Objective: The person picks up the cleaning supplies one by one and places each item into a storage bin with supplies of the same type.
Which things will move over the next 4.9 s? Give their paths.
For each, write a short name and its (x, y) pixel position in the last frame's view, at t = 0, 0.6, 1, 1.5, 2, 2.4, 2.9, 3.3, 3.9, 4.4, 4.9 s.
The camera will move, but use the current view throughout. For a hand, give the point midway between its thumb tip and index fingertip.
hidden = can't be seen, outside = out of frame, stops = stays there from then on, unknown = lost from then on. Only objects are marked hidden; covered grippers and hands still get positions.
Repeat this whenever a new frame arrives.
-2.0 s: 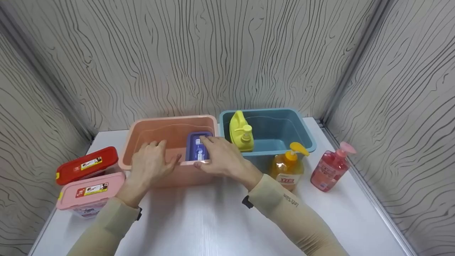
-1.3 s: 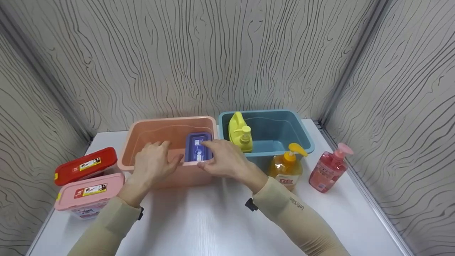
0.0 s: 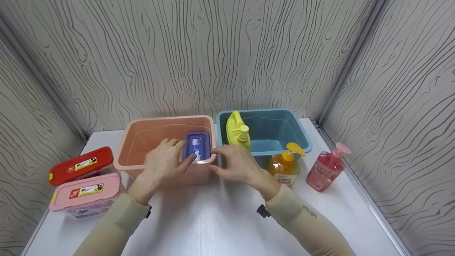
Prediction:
left hand: (196, 156) (202, 154) (205, 154) (215, 152) (226, 152) (230, 152) (234, 152) (234, 151) (235, 148) stops
right hand: (215, 166) (224, 168) (232, 167) (242, 167) (251, 168) (259, 168) (267, 170) (275, 170) (286, 169) (292, 169) (294, 163)

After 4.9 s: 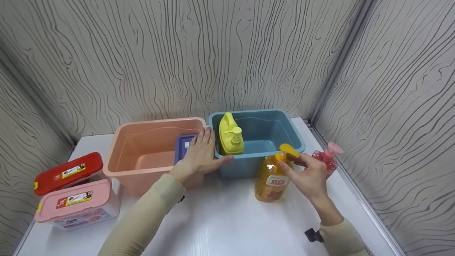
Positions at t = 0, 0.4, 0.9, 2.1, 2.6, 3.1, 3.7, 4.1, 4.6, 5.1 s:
orange dish soap pump bottle: (274, 177) (274, 177) (269, 174) (266, 173) (266, 174) (268, 172) (269, 162) (269, 156) (269, 147) (270, 138)
right hand: (288, 164) (284, 163) (282, 161) (281, 161) (282, 160) (285, 155) (287, 145) (289, 138) (290, 128) (291, 116)

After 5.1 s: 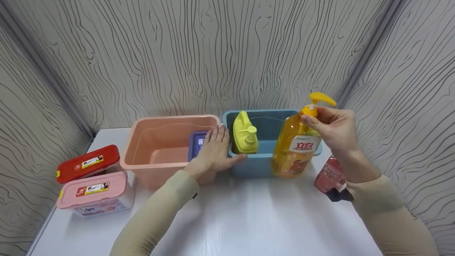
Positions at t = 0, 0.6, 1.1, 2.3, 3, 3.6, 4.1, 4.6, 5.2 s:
orange dish soap pump bottle: (297, 142) (299, 132) (296, 121) (286, 115) (279, 117) (277, 122) (275, 125) (274, 126) (272, 128)
right hand: (309, 118) (311, 107) (307, 95) (294, 92) (286, 97) (283, 101) (281, 106) (281, 107) (278, 111)

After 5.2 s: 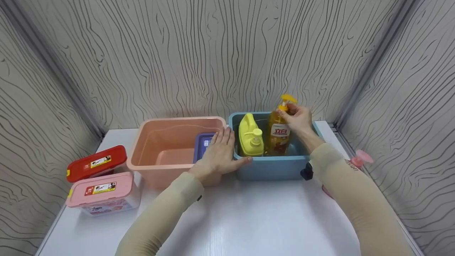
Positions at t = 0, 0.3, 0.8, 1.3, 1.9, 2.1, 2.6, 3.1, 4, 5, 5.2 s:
right hand: (285, 113) (283, 116) (284, 118) (285, 122) (285, 124) (286, 125) (291, 126) (296, 129) (304, 139) (318, 145) (321, 147)

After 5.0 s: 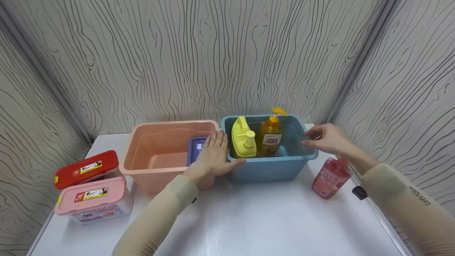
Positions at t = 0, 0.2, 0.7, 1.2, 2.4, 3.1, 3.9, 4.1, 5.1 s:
right hand: (308, 146) (310, 147) (319, 146) (329, 148) (348, 155) (343, 162) (343, 169) stops

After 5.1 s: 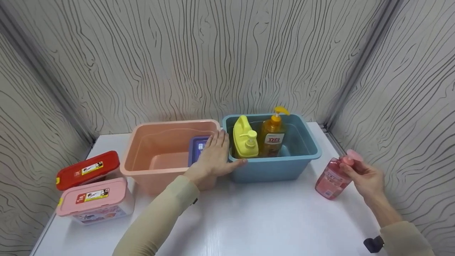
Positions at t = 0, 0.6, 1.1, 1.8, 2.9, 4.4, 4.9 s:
pink soap pump bottle: (335, 178) (337, 179) (340, 176) (342, 173) (341, 163) (318, 137) (309, 134)
right hand: (347, 168) (350, 168) (352, 164) (357, 160) (355, 148) (331, 120) (321, 116)

